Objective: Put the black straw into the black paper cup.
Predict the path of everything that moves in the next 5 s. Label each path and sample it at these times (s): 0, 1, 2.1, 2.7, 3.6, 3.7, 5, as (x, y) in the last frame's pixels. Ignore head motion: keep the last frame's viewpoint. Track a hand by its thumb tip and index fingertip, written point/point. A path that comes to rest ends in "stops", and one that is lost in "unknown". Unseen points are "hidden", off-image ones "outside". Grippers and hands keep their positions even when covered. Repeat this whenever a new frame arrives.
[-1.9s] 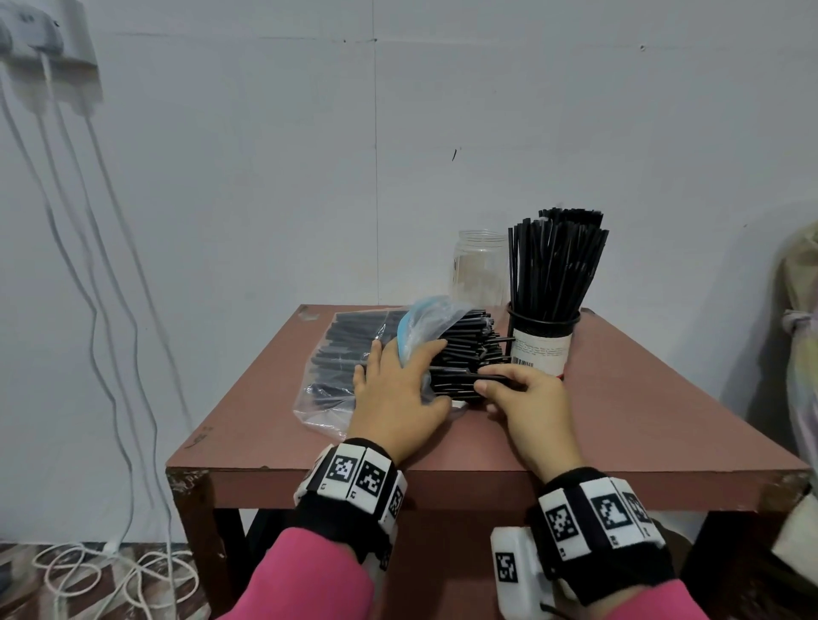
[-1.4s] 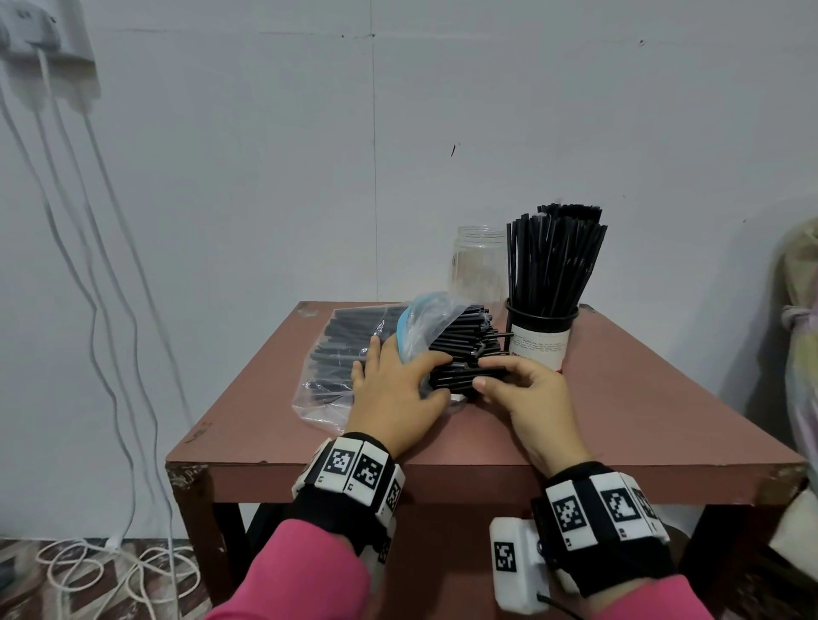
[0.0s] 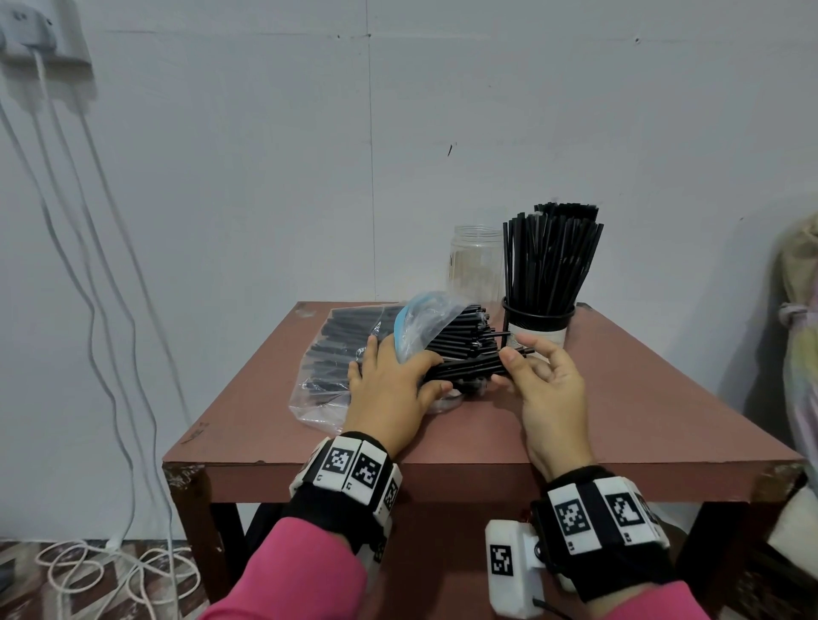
bunch of black straws: (460, 368) (463, 354) (489, 352) (571, 313) (556, 260) (553, 266) hidden
right hand: (506, 349)/(514, 336) (494, 356)/(491, 349) (502, 330)/(490, 338) (590, 284)/(577, 292) (535, 256)/(554, 254) (526, 270)/(554, 249) (454, 394)/(456, 371)

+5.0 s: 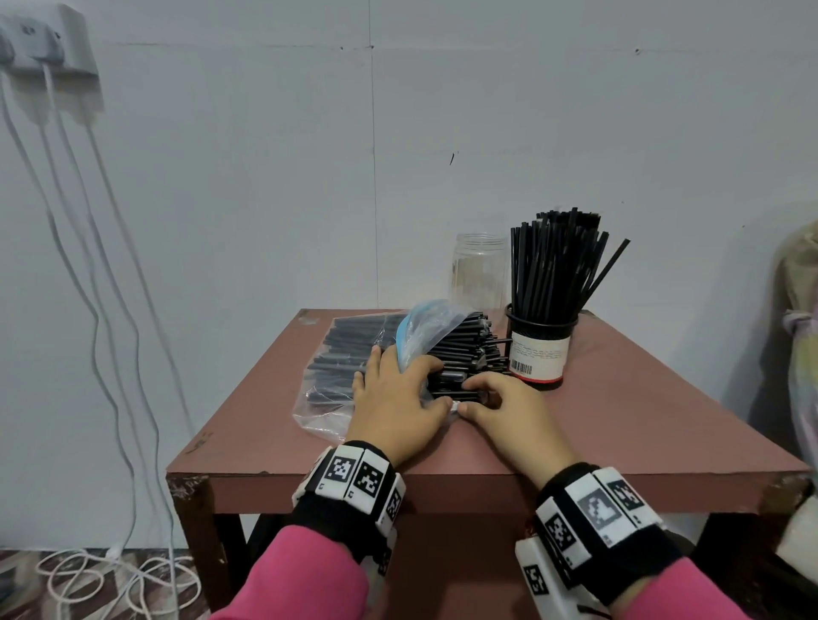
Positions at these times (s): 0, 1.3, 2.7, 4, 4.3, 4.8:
bunch of black straws: (450, 389) (456, 390) (461, 384) (472, 363) (475, 364) (560, 323)
left hand: (447, 394)/(442, 362) (443, 397)/(443, 365) (450, 394)/(447, 371) (441, 382)/(437, 369) (441, 387)/(436, 369) (441, 387)/(433, 379)
right hand: (458, 403)/(460, 381) (466, 403)/(462, 385) (471, 383)/(470, 364) (475, 369)/(475, 358) (475, 344)/(466, 349) (568, 297)/(557, 305)

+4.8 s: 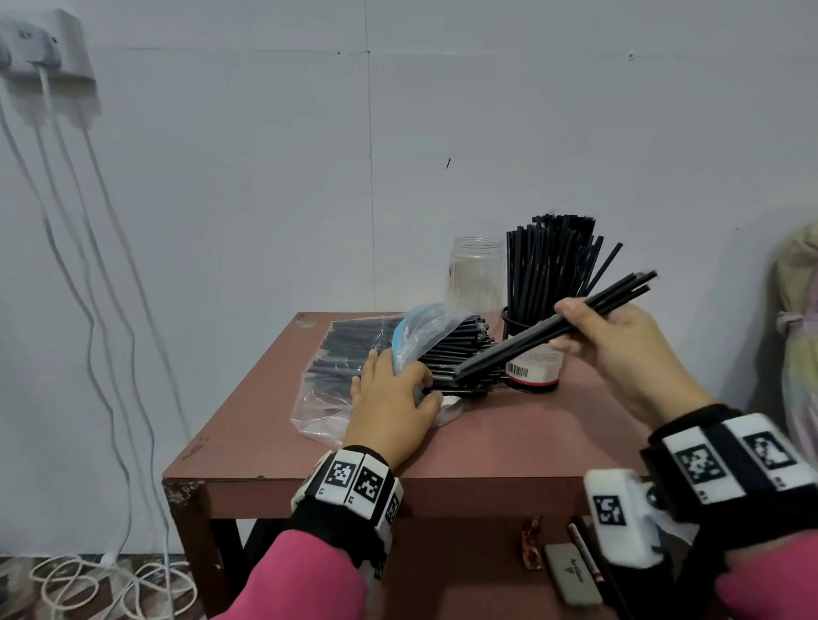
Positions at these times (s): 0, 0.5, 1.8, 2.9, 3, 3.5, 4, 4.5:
bunch of black straws: (555, 326) (583, 228) hidden hidden hidden hidden hidden hidden
left hand: (438, 390)/(430, 382) (439, 390)/(429, 382) (441, 392)/(431, 379) (438, 397)/(436, 367) (433, 391)/(435, 370) (434, 392)/(437, 366) (440, 395)/(448, 365) (434, 385)/(429, 356)
right hand: (563, 301)/(552, 308) (572, 208)/(583, 217) (456, 394)/(459, 373) (457, 391)/(451, 381) (457, 393)/(455, 378) (460, 401)/(458, 378) (455, 392)/(451, 377) (479, 374)/(483, 353)

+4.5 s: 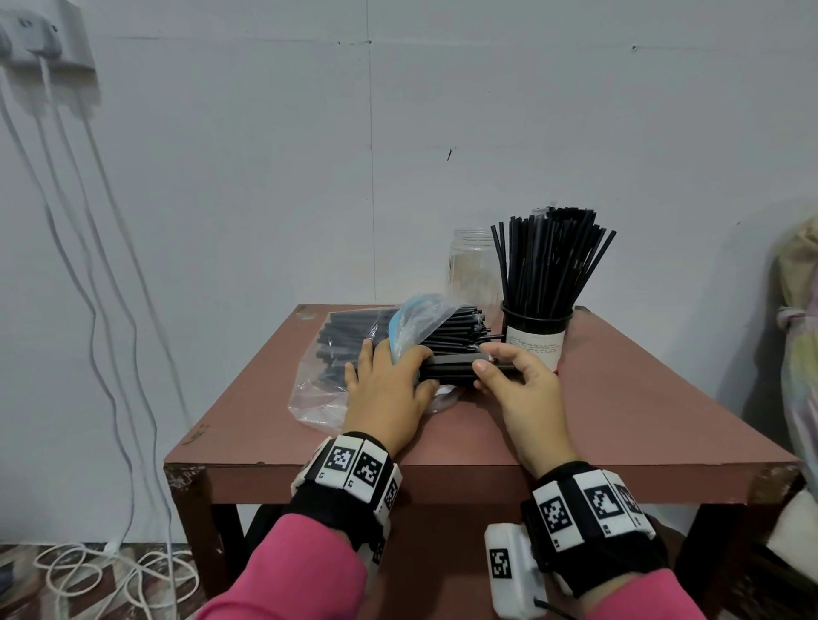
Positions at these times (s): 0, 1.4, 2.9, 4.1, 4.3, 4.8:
bunch of black straws: (452, 368) (454, 366) (587, 293) (541, 258) (540, 259) hidden
left hand: (432, 375)/(428, 347) (427, 375)/(423, 356) (451, 386)/(417, 333) (444, 384)/(433, 362) stops
right hand: (477, 364)/(481, 343) (463, 369)/(479, 344) (626, 262)/(625, 270) (516, 244)/(541, 246) (547, 208)/(557, 203) (533, 208)/(523, 183)

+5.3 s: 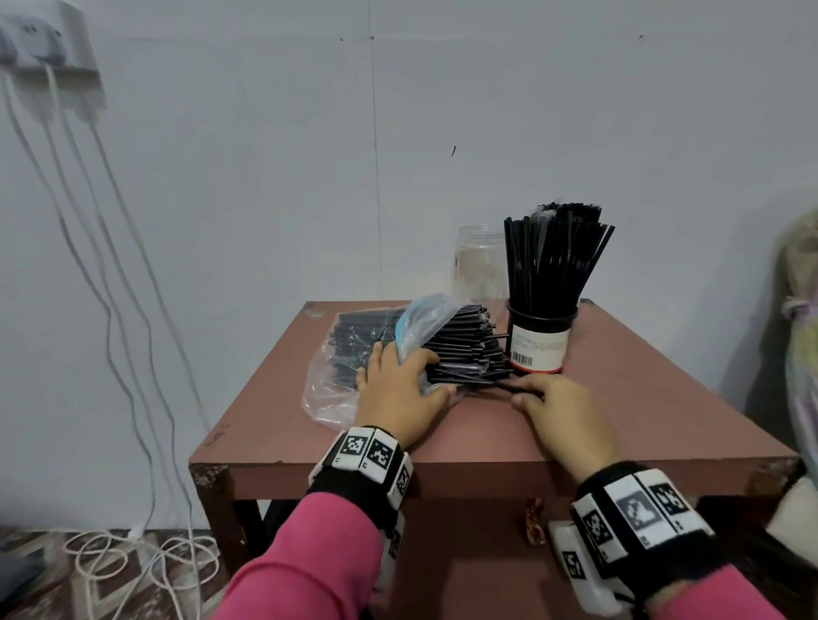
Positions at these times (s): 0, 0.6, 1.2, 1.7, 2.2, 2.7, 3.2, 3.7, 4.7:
thick bunch of black straws: (470, 381) (459, 374) (466, 376) (465, 365) (463, 370) (463, 366) (465, 367) (465, 363) (460, 356)
left hand: (451, 384)/(437, 358) (454, 381)/(441, 354) (455, 387)/(434, 341) (460, 374)/(455, 344) (453, 377)/(448, 337) (450, 371)/(455, 341) (451, 375)/(457, 349) (448, 371)/(441, 352) (437, 364)/(428, 348)
right hand: (516, 394)/(506, 380) (472, 384)/(484, 369) (482, 385)/(490, 363) (477, 363)/(480, 336) (482, 360)/(481, 352) (488, 351)/(484, 342) (483, 350)/(484, 348) (498, 347)/(494, 342) (486, 359)/(505, 325)

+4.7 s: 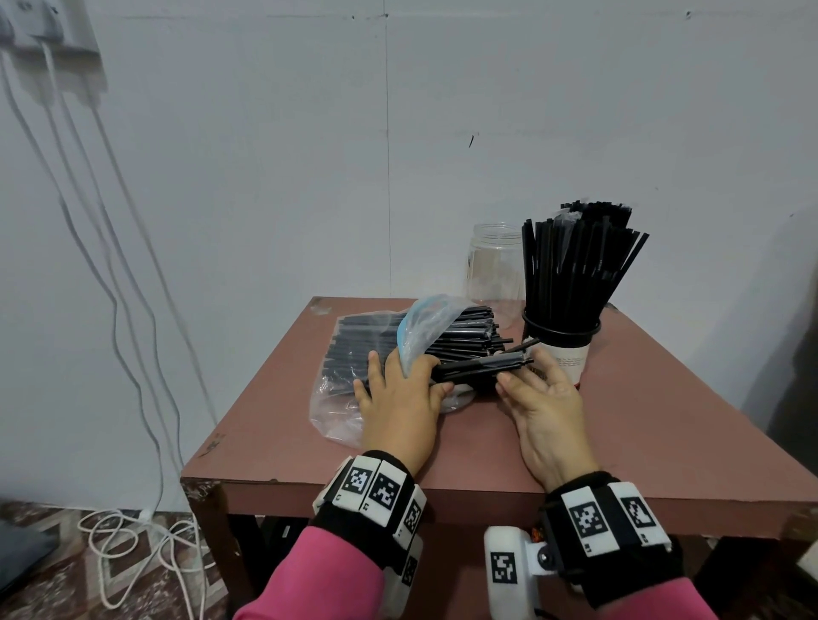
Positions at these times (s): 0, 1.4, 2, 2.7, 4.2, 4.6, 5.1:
thick bunch of black straws: (470, 368) (479, 370) (519, 368) (548, 363) (539, 386) (544, 381) (656, 266)
left hand: (445, 377)/(436, 358) (451, 382)/(441, 358) (452, 384)/(437, 353) (449, 382)/(437, 351) (466, 400)/(469, 379) (454, 409)/(464, 370) (468, 397)/(463, 370)
right hand: (498, 374)/(520, 337) (493, 358)/(486, 353) (541, 349)/(525, 356) (585, 336)/(574, 344) (562, 358)/(556, 361) (573, 350)/(553, 350) (682, 222)/(678, 221)

